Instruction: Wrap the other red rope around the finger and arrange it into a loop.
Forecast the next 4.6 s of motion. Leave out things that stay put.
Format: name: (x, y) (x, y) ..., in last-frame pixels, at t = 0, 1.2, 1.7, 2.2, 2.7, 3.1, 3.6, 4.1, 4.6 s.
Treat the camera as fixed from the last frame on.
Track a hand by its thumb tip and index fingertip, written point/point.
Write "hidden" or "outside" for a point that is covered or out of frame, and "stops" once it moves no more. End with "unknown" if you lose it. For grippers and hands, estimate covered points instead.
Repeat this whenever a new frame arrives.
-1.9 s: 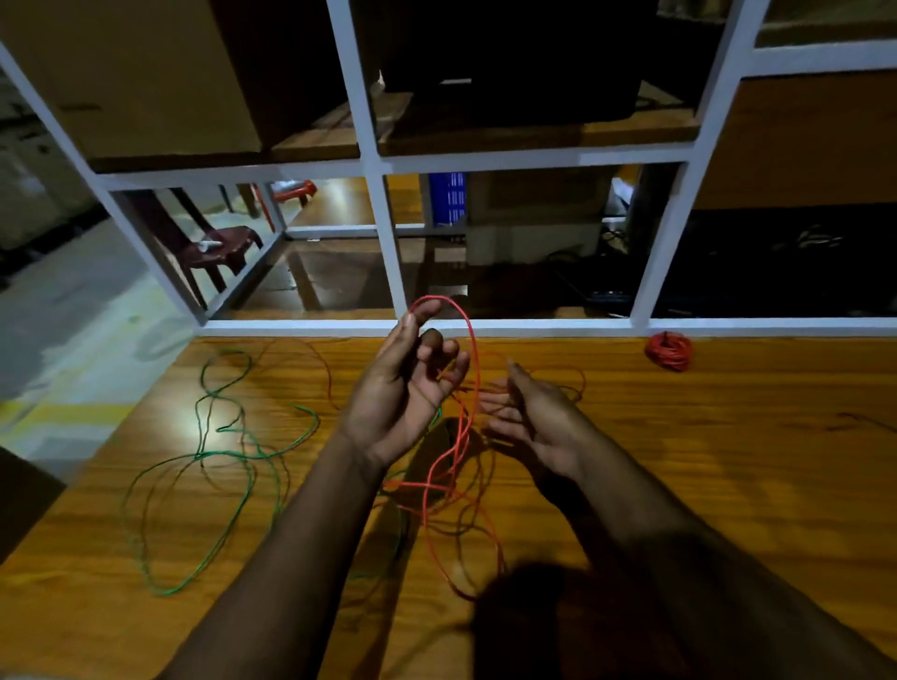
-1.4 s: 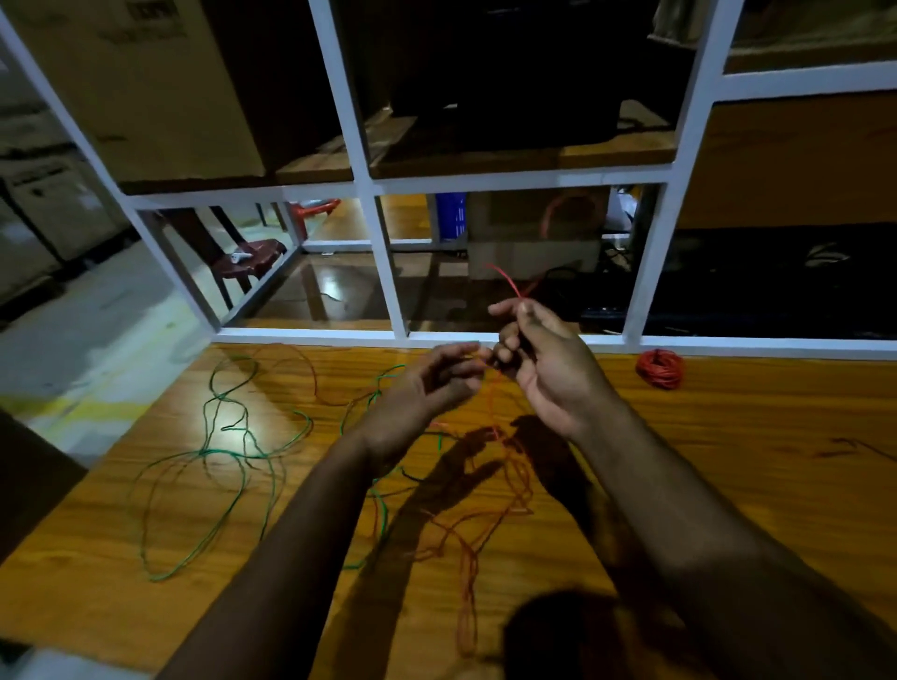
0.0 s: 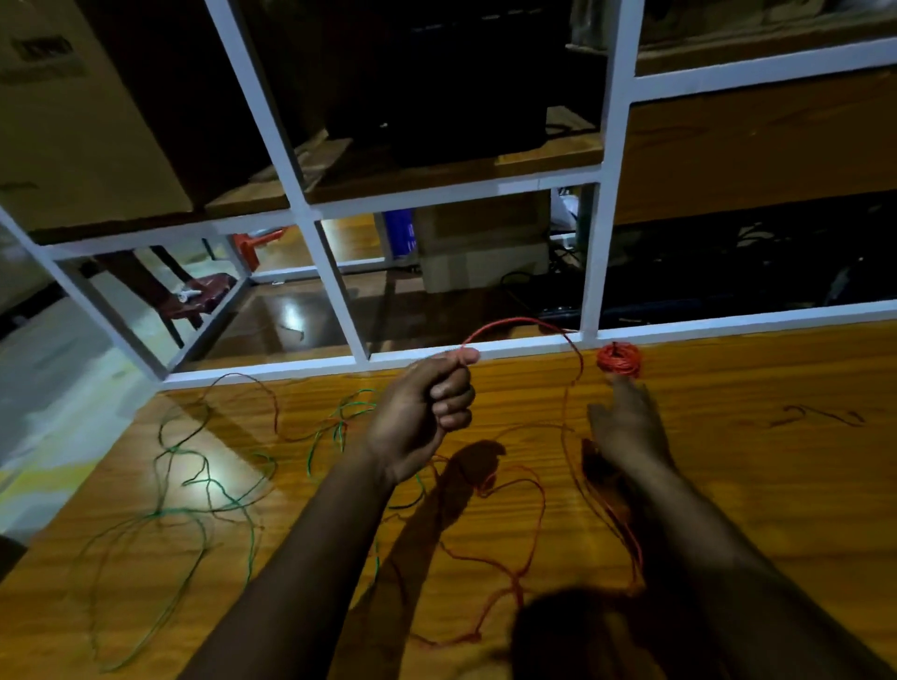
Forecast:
long red rope: (561, 421) (522, 405) (525, 457) (503, 438) (477, 409) (471, 390) (474, 407) (476, 388) (485, 396)
left hand: (457, 358)/(479, 360) (454, 362)/(468, 372) (497, 396)/(474, 428) (476, 361)/(510, 367) (419, 305)/(433, 307) (456, 326)/(464, 349) (466, 330)/(468, 352) (362, 288)/(378, 273) (444, 338)/(458, 362)
right hand: (593, 400)/(600, 376) (598, 323)/(598, 342) (552, 342)/(550, 360) (488, 383)/(479, 338) (491, 381)/(476, 398) (498, 354)/(483, 365) (513, 365)/(491, 370) (494, 410)/(507, 444) (527, 343)/(521, 375)

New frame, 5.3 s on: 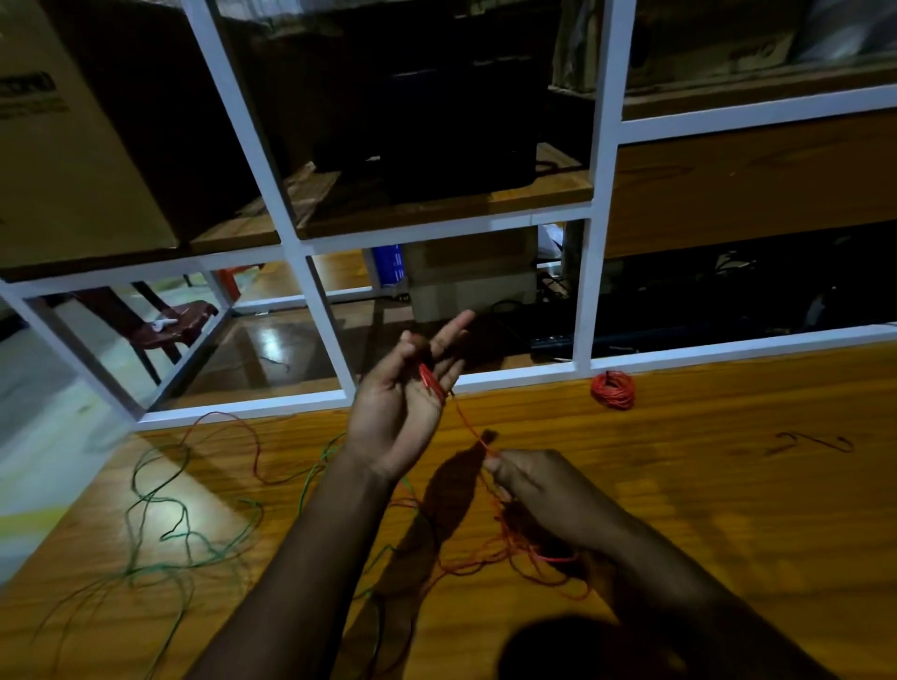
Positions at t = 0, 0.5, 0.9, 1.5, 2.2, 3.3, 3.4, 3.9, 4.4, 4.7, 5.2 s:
long red rope: (476, 437) (513, 473) (467, 404) (488, 409) (444, 430) (465, 410) (475, 411) (477, 409) (456, 390) (449, 380) (440, 367)
left hand: (421, 340)/(432, 332) (488, 400)/(490, 441) (415, 345)/(422, 350) (477, 392)/(497, 422) (384, 350)/(405, 341) (466, 374)/(462, 402) (473, 386)/(463, 415) (466, 387)/(458, 429) (430, 351)/(438, 388) (419, 342)/(442, 370) (422, 355)/(428, 374)
right hand: (485, 455)/(501, 496) (527, 390)/(538, 399) (506, 433)/(516, 459) (524, 390)/(511, 413) (465, 500)/(471, 527) (494, 403)/(491, 413) (497, 399)/(495, 398) (518, 390)/(511, 385) (490, 408)/(482, 417) (483, 396)/(467, 417) (489, 383)/(494, 393)

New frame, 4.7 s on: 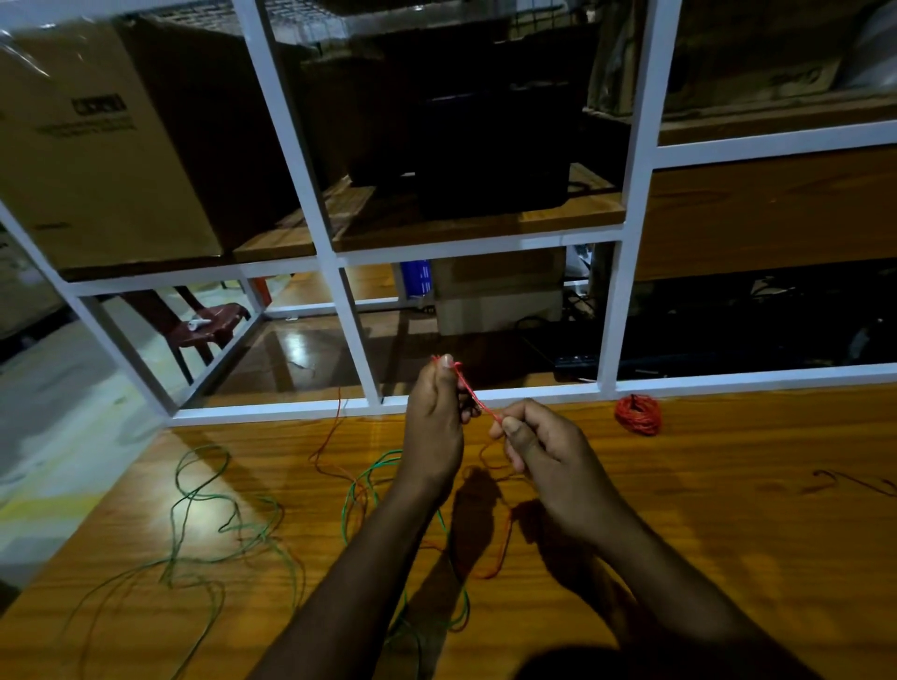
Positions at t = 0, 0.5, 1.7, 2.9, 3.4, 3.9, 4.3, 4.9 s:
long red rope: (474, 397) (466, 384) (485, 418) (528, 440) (540, 414) (536, 396) (498, 381) (545, 442)
left hand: (446, 358)/(467, 387) (448, 371)/(453, 390) (479, 389)/(500, 412) (511, 402)/(513, 453) (523, 425)/(501, 464) (488, 370)/(495, 410) (422, 373)/(432, 408) (535, 451)/(511, 472)
right hand: (507, 416)/(490, 435) (515, 404)/(519, 413) (520, 458)/(521, 473) (563, 424)/(555, 417) (618, 383)/(597, 374) (551, 486)/(546, 507) (617, 374)/(621, 415) (593, 374)/(570, 387)

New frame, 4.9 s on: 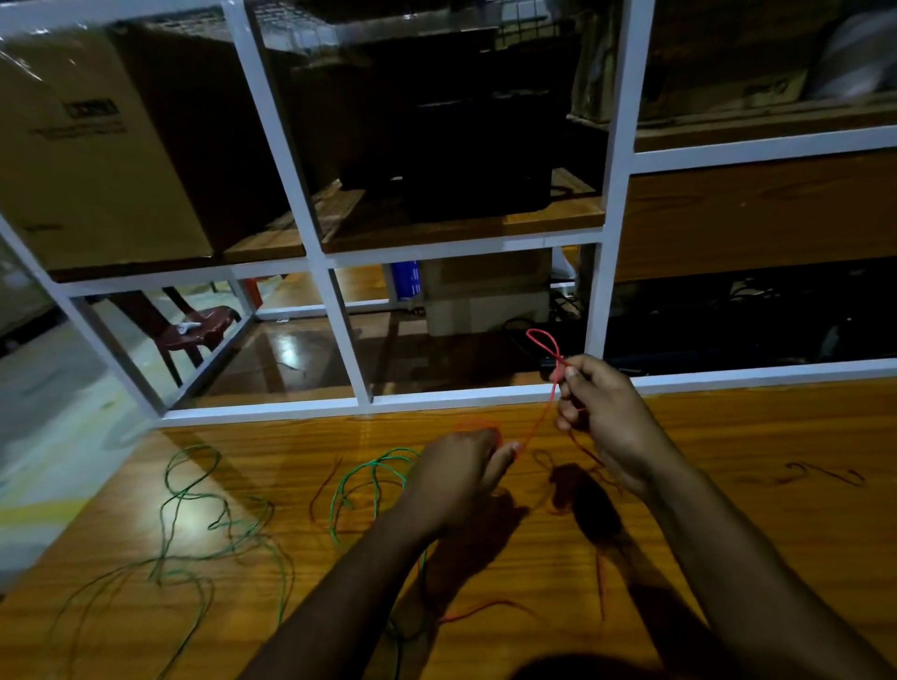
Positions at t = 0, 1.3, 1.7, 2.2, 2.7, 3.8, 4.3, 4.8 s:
long red rope: (526, 435) (480, 409) (475, 398) (461, 381) (499, 399) (539, 416) (447, 390) (513, 426)
left hand: (517, 443)/(494, 464) (472, 388)/(455, 424) (468, 369)/(497, 375) (472, 383)/(491, 407) (484, 373)/(461, 406) (543, 418)/(530, 456) (433, 349)/(465, 351) (517, 406)/(503, 444)
right hand: (571, 368)/(550, 382) (521, 410)/(513, 429) (538, 393)/(536, 435) (501, 434)/(498, 450) (525, 445)/(528, 449) (579, 362)/(563, 392) (489, 464)/(506, 495) (527, 399)/(543, 415)

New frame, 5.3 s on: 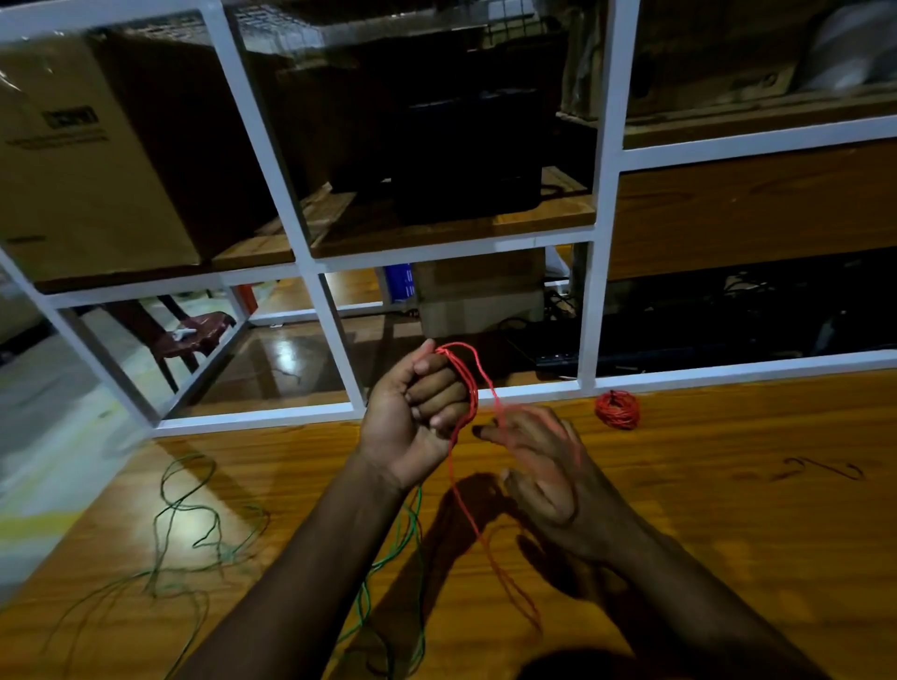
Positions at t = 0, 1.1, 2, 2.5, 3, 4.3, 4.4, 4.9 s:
long red rope: (469, 390) (447, 381) (469, 397) (479, 392) (483, 384) (412, 372) (408, 377) (396, 344)
left hand: (438, 347)/(429, 371) (428, 390)/(421, 421) (445, 346)/(470, 371) (491, 397)/(495, 429) (511, 408)/(505, 421) (368, 331)/(378, 353) (381, 342)/(398, 351) (373, 345)/(393, 357)
right hand: (495, 465)/(479, 432) (663, 355)/(635, 367) (497, 428)/(500, 460) (524, 404)/(517, 415) (540, 385)/(536, 387) (517, 435)/(500, 436) (533, 414)/(501, 433) (566, 399)/(557, 407)

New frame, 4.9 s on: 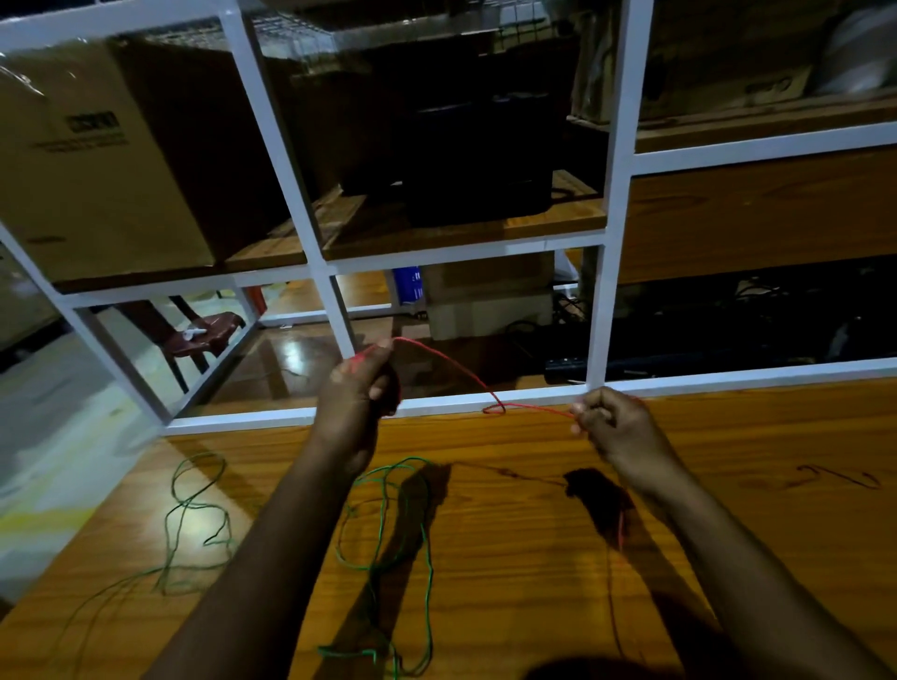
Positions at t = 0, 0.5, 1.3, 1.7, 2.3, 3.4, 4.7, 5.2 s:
long red rope: (406, 346) (468, 403) (446, 364) (479, 390) (461, 414) (458, 378) (492, 401) (439, 376)
left hand: (384, 346)/(404, 359) (470, 385)/(465, 408) (467, 365)/(486, 362) (510, 398)/(490, 430) (449, 388)/(440, 410) (464, 383)/(485, 405) (477, 381)/(486, 424) (450, 379)/(472, 399)
right hand: (576, 403)/(567, 411) (525, 389)/(496, 417) (486, 478)/(477, 488) (525, 416)/(514, 417) (529, 420)/(524, 451) (517, 375)/(516, 397) (539, 383)/(531, 407) (486, 440)/(480, 462)

